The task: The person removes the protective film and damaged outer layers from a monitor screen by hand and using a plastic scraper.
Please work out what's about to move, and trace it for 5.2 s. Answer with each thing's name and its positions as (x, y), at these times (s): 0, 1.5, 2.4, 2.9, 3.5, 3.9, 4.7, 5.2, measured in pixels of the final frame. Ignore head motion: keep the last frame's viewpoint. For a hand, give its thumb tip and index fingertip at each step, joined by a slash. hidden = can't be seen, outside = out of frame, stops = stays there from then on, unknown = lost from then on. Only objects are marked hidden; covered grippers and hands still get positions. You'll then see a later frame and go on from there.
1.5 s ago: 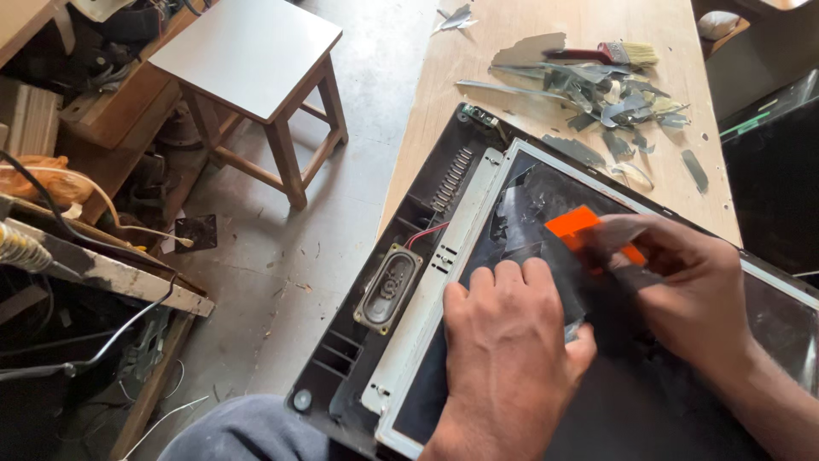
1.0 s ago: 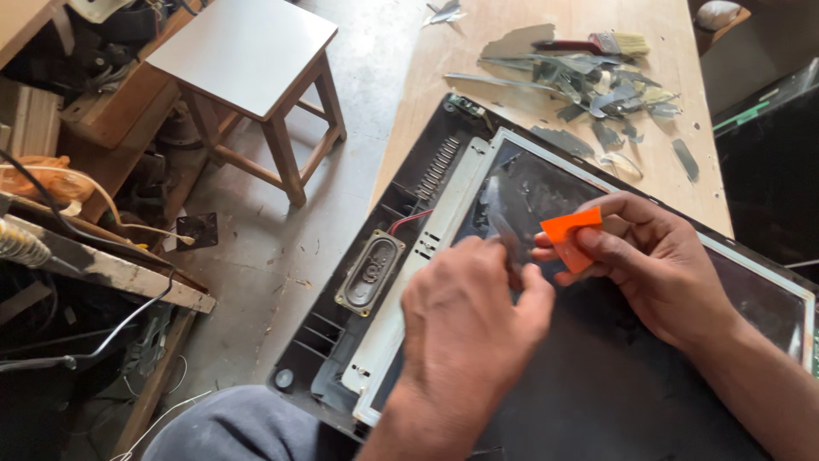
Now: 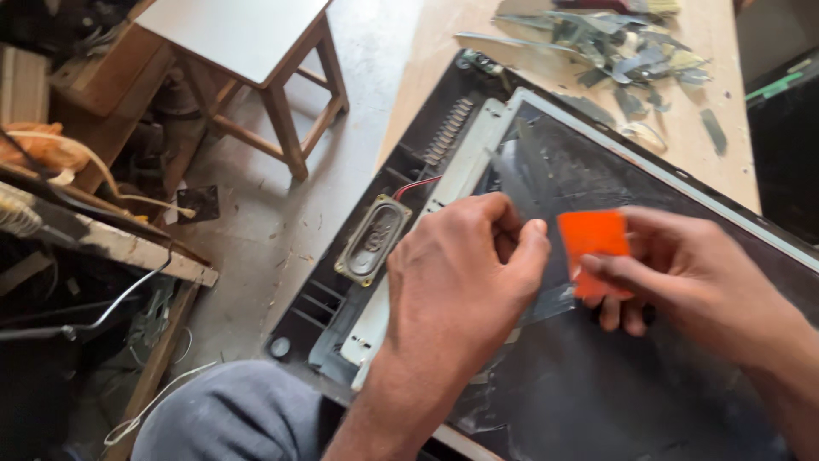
orange plastic scraper: (595, 252) (569, 387) (541, 399) (530, 410) (541, 366) (534, 359) (540, 338) (533, 348)
translucent grey film sheet: (531, 237) (552, 272) stops
left hand: (541, 225)/(516, 249) (361, 207)/(359, 195) (394, 193)/(361, 173) (400, 189)/(358, 164) (395, 197)/(355, 163) (387, 200)/(353, 169) (386, 205)/(348, 168) (388, 205)/(361, 196)
right hand: (595, 261)/(584, 261) (604, 407)/(576, 394) (552, 405)/(536, 387) (566, 416)/(529, 401) (581, 377)/(546, 354) (561, 374)/(547, 354) (565, 348)/(562, 337) (563, 360)/(556, 339)

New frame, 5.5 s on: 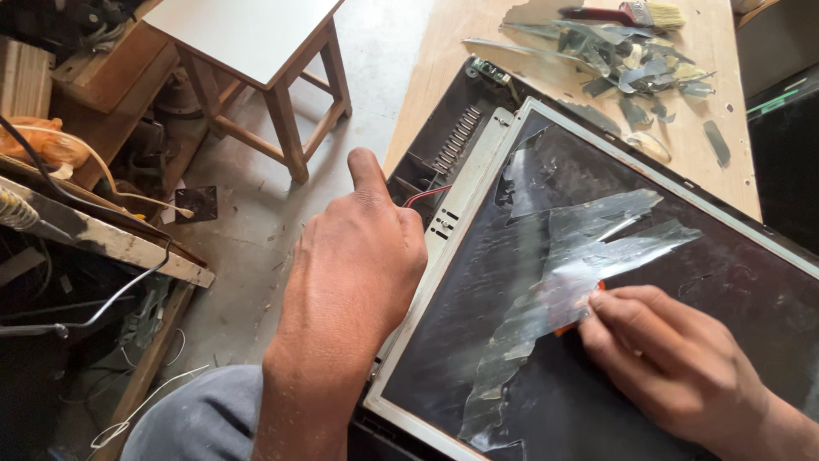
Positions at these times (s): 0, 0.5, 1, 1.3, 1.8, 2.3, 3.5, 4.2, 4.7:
orange plastic scraper: (576, 311) (551, 330) (574, 311) (584, 292) (555, 324) (561, 296) (545, 315) (553, 300) (550, 316)
translucent grey film sheet: (563, 275) (563, 275) (563, 275) (563, 275) (568, 245) (575, 239) stops
left hand: (397, 204)/(366, 189) (397, 210)/(367, 194) (396, 208)/(364, 197) (526, 249)/(447, 185) (533, 320)/(508, 315) (525, 316)/(510, 321) (536, 314)/(514, 319) (531, 317)/(512, 319) (521, 312)/(499, 313)
right hand: (587, 343)/(585, 317) (569, 351)/(568, 333) (600, 321)/(592, 303) (586, 301)/(598, 289) (590, 351)/(585, 336) (596, 307)/(588, 285) (569, 329)/(580, 317) (571, 309)/(584, 296) (571, 340)/(568, 326)

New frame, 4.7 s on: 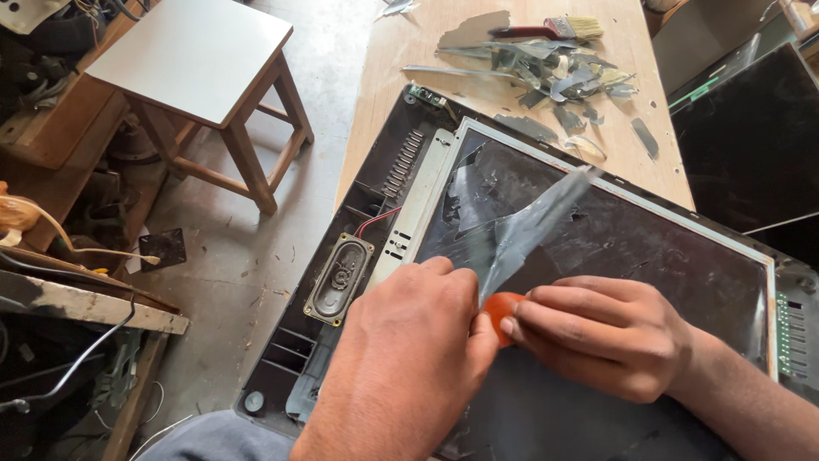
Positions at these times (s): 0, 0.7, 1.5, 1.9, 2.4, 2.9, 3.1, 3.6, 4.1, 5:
orange plastic scraper: (504, 316) (496, 316) (530, 236) (500, 307) (523, 262) (517, 215) (521, 261) (513, 205) (515, 251) (513, 233)
translucent grey film sheet: (518, 238) (518, 236) (513, 238) (501, 241) (506, 233) (509, 242) (505, 244) (505, 238) (487, 253) (501, 241)
right hand: (525, 337)/(520, 324) (515, 312)/(513, 302) (537, 276)/(528, 259) (526, 307)/(516, 289) (541, 278)/(532, 257) (544, 248)/(537, 234) (544, 277)/(533, 260) (543, 240)/(526, 219) (536, 274)/(521, 256) (542, 262)/(533, 244)

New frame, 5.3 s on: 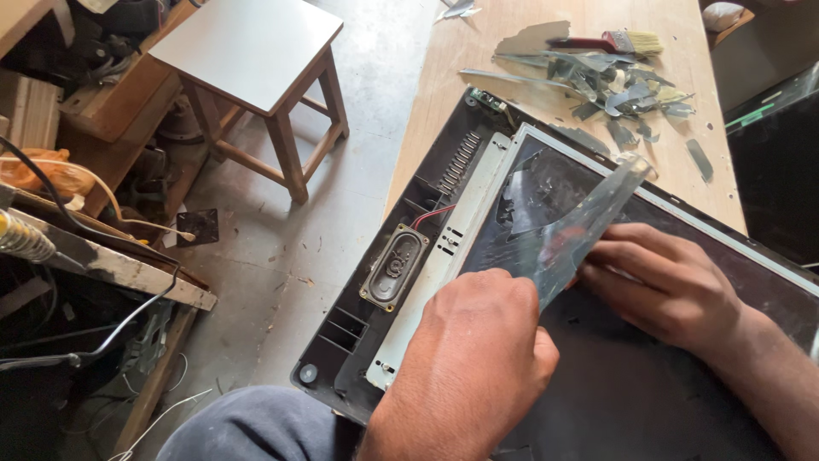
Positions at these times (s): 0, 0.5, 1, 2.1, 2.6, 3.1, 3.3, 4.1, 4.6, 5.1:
orange plastic scraper: (571, 254) (571, 215) (606, 266) (592, 282) (583, 267) (575, 290) (572, 300) (577, 303) (591, 273) (575, 281)
translucent grey film sheet: (567, 243) (568, 245) (565, 246) (574, 243) (570, 244) (559, 248) (563, 249) (557, 254) (550, 254) (566, 248)
right hand: (590, 279)/(588, 254) (596, 238)/(586, 219) (601, 251)/(601, 228) (581, 244)/(568, 239) (581, 227)/(566, 219) (608, 299)/(582, 281) (594, 327)/(555, 288) (584, 319)/(592, 252) (605, 275)/(576, 258) (560, 269)/(553, 273)

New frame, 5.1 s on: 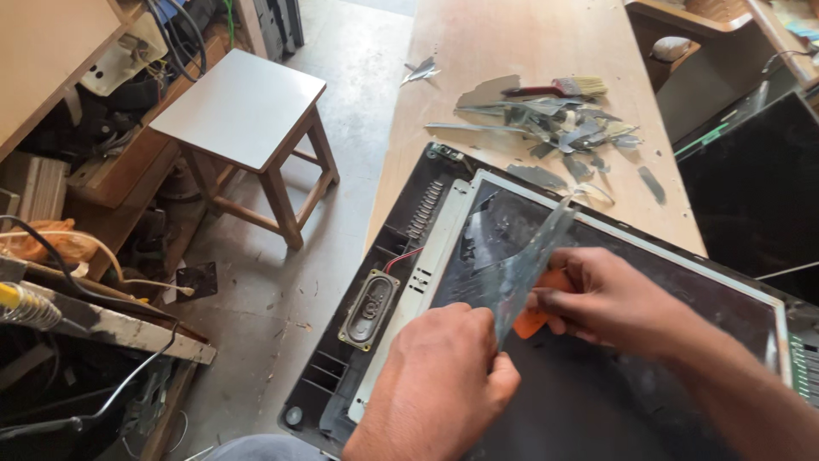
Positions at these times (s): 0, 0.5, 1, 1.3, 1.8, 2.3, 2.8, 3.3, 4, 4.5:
orange plastic scraper: (541, 303) (541, 257) (543, 254) (530, 253) (539, 255) (554, 289) (524, 248) (550, 263) (543, 262) (547, 267)
right hand: (525, 294)/(521, 297) (551, 245)/(544, 266) (530, 248)/(535, 271) (535, 246)/(536, 254) (519, 253)/(520, 268) (543, 257)/(545, 267) (529, 235)/(529, 241) (524, 258)/(528, 272) (520, 258)/(525, 269) (529, 260)/(523, 271)

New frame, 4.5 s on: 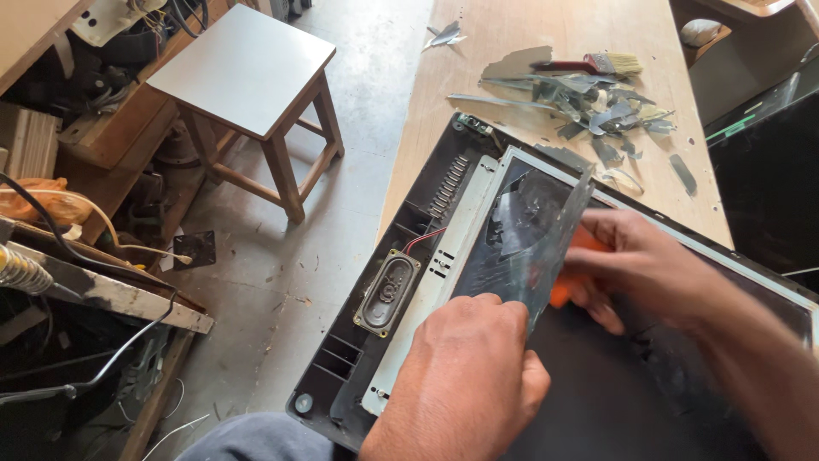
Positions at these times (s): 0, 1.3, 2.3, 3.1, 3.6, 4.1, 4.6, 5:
orange plastic scraper: (576, 260) (565, 242) (561, 257) (555, 235) (566, 262) (568, 263) (568, 269) (547, 237)
translucent grey film sheet: (548, 259) (532, 256) (520, 257) (519, 256) (530, 252) (533, 253) (526, 254) (534, 249)
right hand: (557, 251)/(549, 262) (542, 243)/(537, 254) (537, 261)/(539, 276) (539, 235)/(539, 246) (544, 261)/(523, 255) (542, 263)/(538, 270) (552, 262)/(546, 267) (540, 226)/(537, 227)

